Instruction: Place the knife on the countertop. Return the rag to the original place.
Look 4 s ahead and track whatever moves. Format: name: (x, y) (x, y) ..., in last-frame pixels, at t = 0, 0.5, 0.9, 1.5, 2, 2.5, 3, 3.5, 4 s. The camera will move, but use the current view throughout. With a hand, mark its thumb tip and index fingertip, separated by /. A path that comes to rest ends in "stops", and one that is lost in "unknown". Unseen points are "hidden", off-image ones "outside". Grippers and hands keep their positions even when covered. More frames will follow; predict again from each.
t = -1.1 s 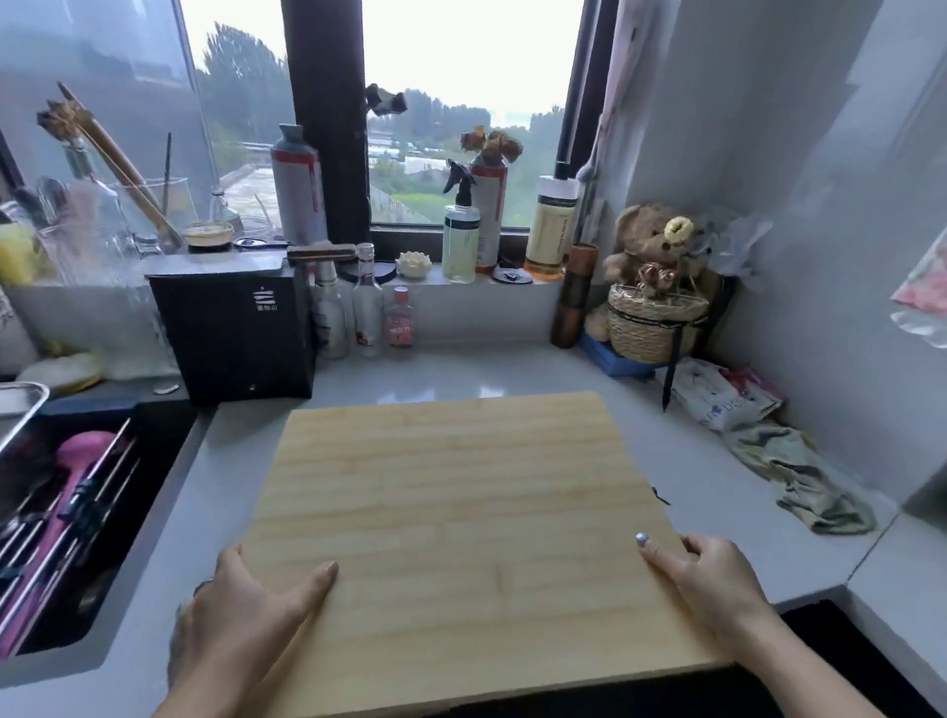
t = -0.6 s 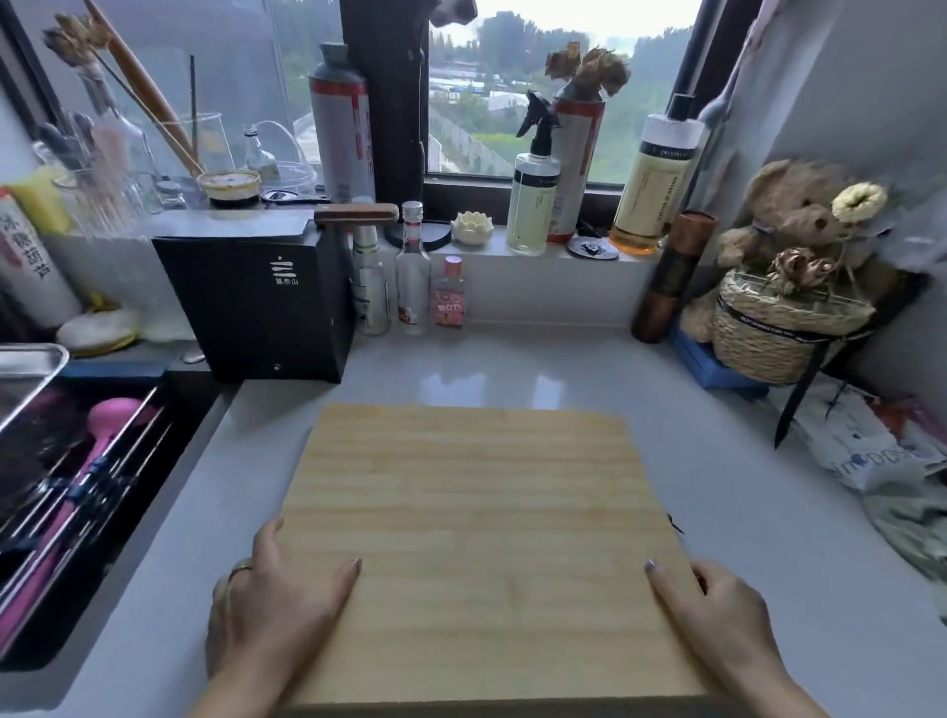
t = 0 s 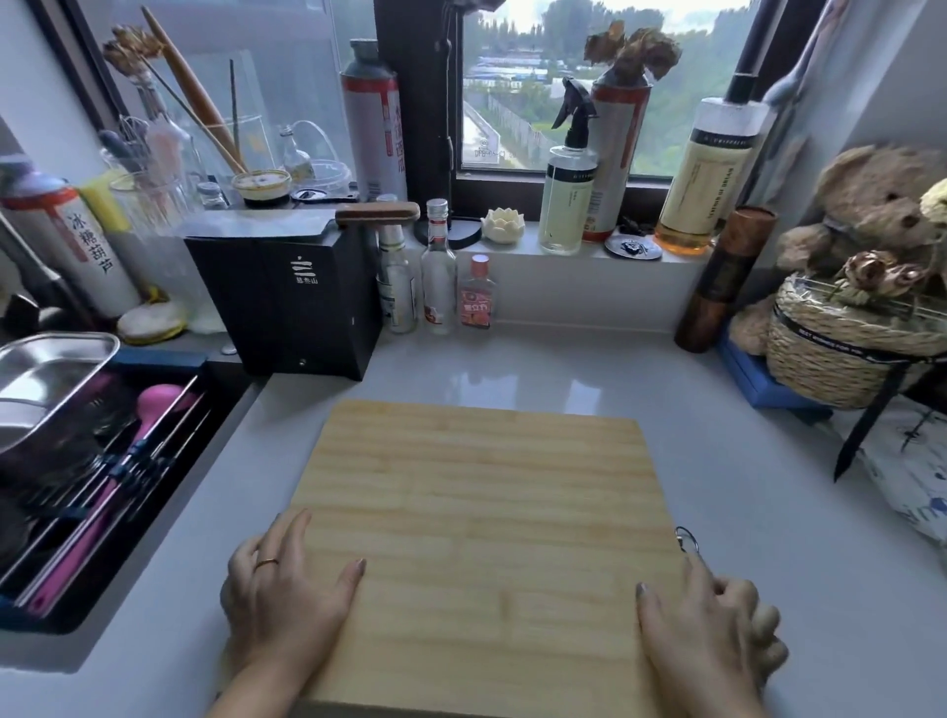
wooden cutting board: (476, 548) (473, 507) stops
cleaver with wooden handle: (293, 221) (293, 221) (288, 225) (339, 244) (773, 501) (800, 553) (789, 559) (815, 571) (815, 571)
pale green rag: outside outside outside outside outside outside outside outside (806, 481)
left hand: (359, 560)/(307, 516) (310, 428)/(300, 411) (312, 414)/(298, 388) (354, 432)/(346, 413) (560, 539)/(542, 481) (614, 574)/(584, 511) (647, 562)/(621, 503) (812, 593)/(786, 531) (802, 468)/(717, 407)
right hand: (634, 574)/(672, 539) (390, 349)/(402, 323) (351, 210)/(361, 178) (405, 264)/(427, 249) (810, 606)/(841, 611) (839, 652)/(881, 658) (819, 657)/(860, 668) outside (766, 493)/(777, 434)

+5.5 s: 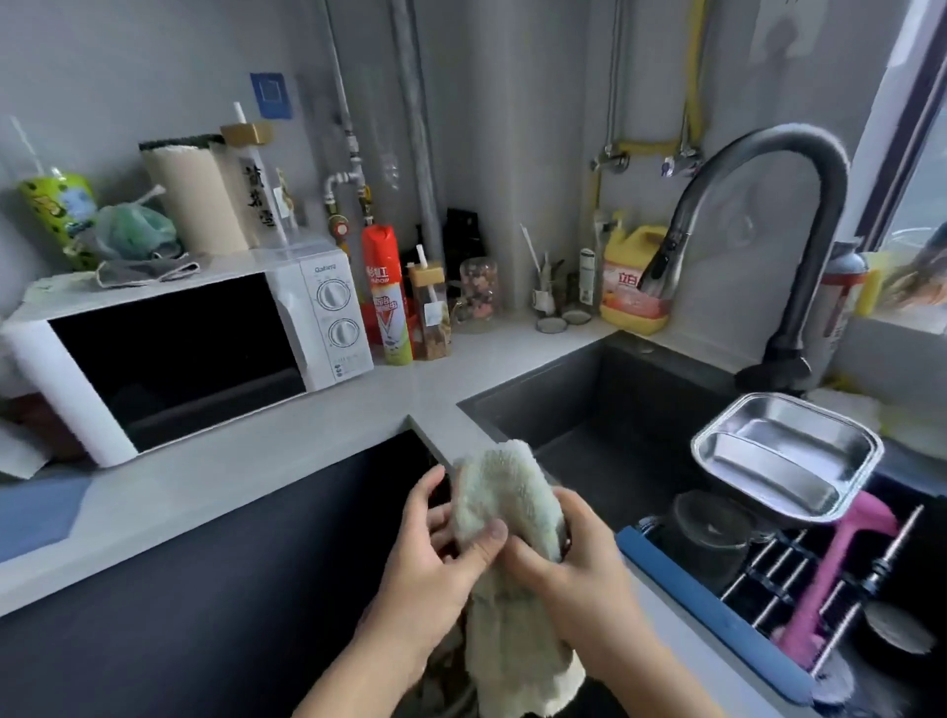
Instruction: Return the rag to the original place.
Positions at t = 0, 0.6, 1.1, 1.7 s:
pale green rag: (512, 570) (508, 383) (509, 328) (526, 340)
left hand: (507, 541)/(463, 467) (501, 368)/(509, 365) (502, 326)/(502, 321) (519, 347)/(524, 333)
right hand: (495, 540)/(505, 508) (509, 381)/(508, 374) (502, 367)/(521, 356) (543, 390)/(554, 379)

